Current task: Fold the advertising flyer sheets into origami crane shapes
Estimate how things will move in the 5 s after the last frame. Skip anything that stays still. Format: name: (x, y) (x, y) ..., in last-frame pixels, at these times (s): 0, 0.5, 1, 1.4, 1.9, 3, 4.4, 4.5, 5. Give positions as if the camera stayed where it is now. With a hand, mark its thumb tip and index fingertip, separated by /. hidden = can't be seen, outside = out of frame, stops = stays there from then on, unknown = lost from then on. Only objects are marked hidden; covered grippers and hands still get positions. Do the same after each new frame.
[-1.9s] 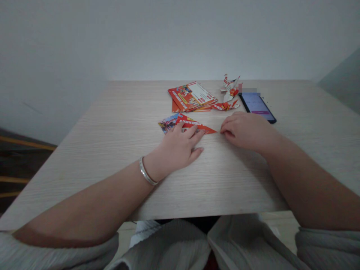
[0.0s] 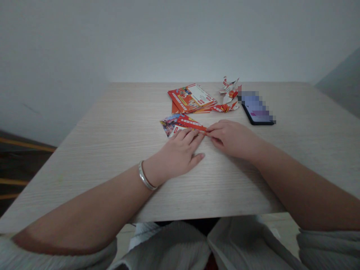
blue and red printed flyer sheet: (186, 126) (187, 125) (188, 126) (188, 126) (187, 123) (204, 132) (162, 122) (162, 123) (199, 128)
left hand: (206, 157)/(204, 134) (199, 149)/(197, 137) (176, 146)/(169, 152) (183, 137)/(175, 134) (195, 139)/(199, 134) (199, 135)/(194, 139) (201, 132)/(199, 136) (201, 133)/(199, 136) (194, 131)/(190, 133)
right hand: (211, 137)/(207, 138) (216, 136)/(211, 137) (218, 137)/(213, 139) (217, 137)/(212, 138) (213, 135)/(212, 136) (212, 135)/(211, 136) (207, 135)/(208, 138) (208, 136)/(210, 140) (220, 134)/(219, 135)

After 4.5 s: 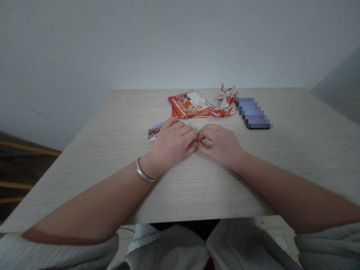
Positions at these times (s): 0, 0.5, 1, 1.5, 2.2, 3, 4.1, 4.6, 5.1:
blue and red printed flyer sheet: (159, 130) (192, 135) (191, 130) (189, 127) (190, 126) (189, 128) (196, 142) (195, 145) (196, 146)
left hand: (193, 139)/(191, 142) (187, 137)/(184, 139) (182, 133)/(180, 136) (176, 130)/(176, 132) (170, 130)/(170, 132) (189, 136)/(186, 136) (190, 144)/(193, 138) (191, 150)/(191, 139) (192, 150)/(190, 138)
right hand: (200, 142)/(201, 145) (210, 140)/(209, 141) (216, 137)/(215, 138) (221, 137)/(220, 137) (222, 136)/(223, 137) (214, 134)/(212, 135) (210, 136)/(211, 133) (200, 156)/(203, 137) (199, 154)/(201, 138)

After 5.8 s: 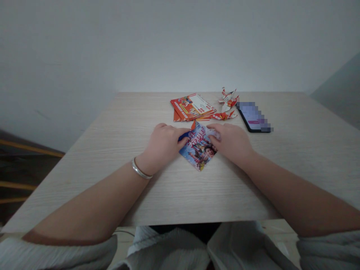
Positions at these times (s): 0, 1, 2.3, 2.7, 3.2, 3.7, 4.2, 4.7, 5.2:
blue and red printed flyer sheet: (198, 146) (200, 139) (194, 141) (196, 141) (195, 141) (192, 143) (195, 138) stops
left hand: (186, 138)/(189, 132) (173, 135)/(178, 134) (190, 148)/(184, 133) (176, 141)/(175, 136) (177, 134)/(179, 123) (176, 132)/(175, 130) (194, 169)/(196, 143) (191, 157)/(198, 148) (193, 149)/(193, 155)
right hand: (210, 135)/(208, 128) (223, 135)/(215, 137) (217, 143)/(209, 137) (224, 139)/(220, 140) (221, 138)/(216, 132) (214, 144)/(211, 140) (216, 141)/(205, 134) (208, 146)/(205, 145) (210, 150)/(208, 152)

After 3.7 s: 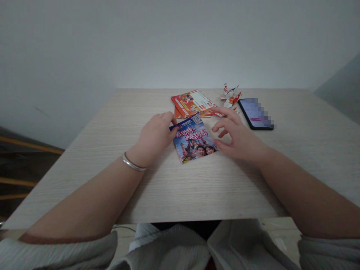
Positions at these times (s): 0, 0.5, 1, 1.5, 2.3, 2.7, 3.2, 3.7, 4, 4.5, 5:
blue and red printed flyer sheet: (193, 139) (197, 133) (196, 133) (195, 132) (191, 134) (191, 134) (189, 133) (189, 133) (189, 133) (189, 131) (188, 130)
left hand: (176, 128)/(175, 125) (195, 166)/(198, 139) (192, 154)/(199, 144) (194, 146)/(194, 152) (185, 138)/(181, 138) (184, 147)/(187, 142) (181, 146)/(183, 146) stops
right hand: (216, 140)/(214, 136) (218, 137)/(207, 130) (210, 142)/(206, 141) (212, 147)/(209, 148) (205, 145)/(198, 144) (205, 143)/(200, 144) (204, 142)/(198, 141) (203, 142)/(198, 141) (203, 141)/(199, 140) stops

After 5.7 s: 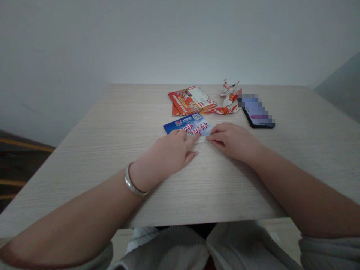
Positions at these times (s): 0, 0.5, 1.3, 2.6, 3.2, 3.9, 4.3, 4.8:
left hand: (195, 153)/(195, 139) (198, 154)/(198, 140) (199, 154)/(203, 140) (200, 154)/(207, 138) (205, 156)/(206, 140) unknown
right hand: (211, 140)/(208, 142) (218, 140)/(212, 143) (225, 140)/(221, 143) (223, 141)/(215, 142) (219, 144)/(214, 147) (220, 144)/(217, 150) (217, 144)/(218, 148) (211, 142)/(210, 142)

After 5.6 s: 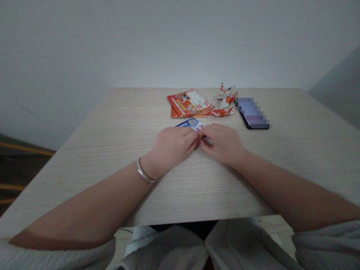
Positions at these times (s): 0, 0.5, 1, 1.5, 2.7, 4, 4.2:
left hand: (196, 140)/(192, 141) (195, 140)/(190, 142) (187, 134)/(184, 138) (182, 132)/(181, 134) (188, 140)/(187, 142) (176, 131)/(176, 131) (188, 137)/(190, 135)
right hand: (202, 140)/(201, 141) (205, 141)/(203, 142) (214, 136)/(210, 138) (218, 132)/(215, 131) (204, 144)/(204, 147) (218, 142)/(220, 143) (212, 144)/(211, 144)

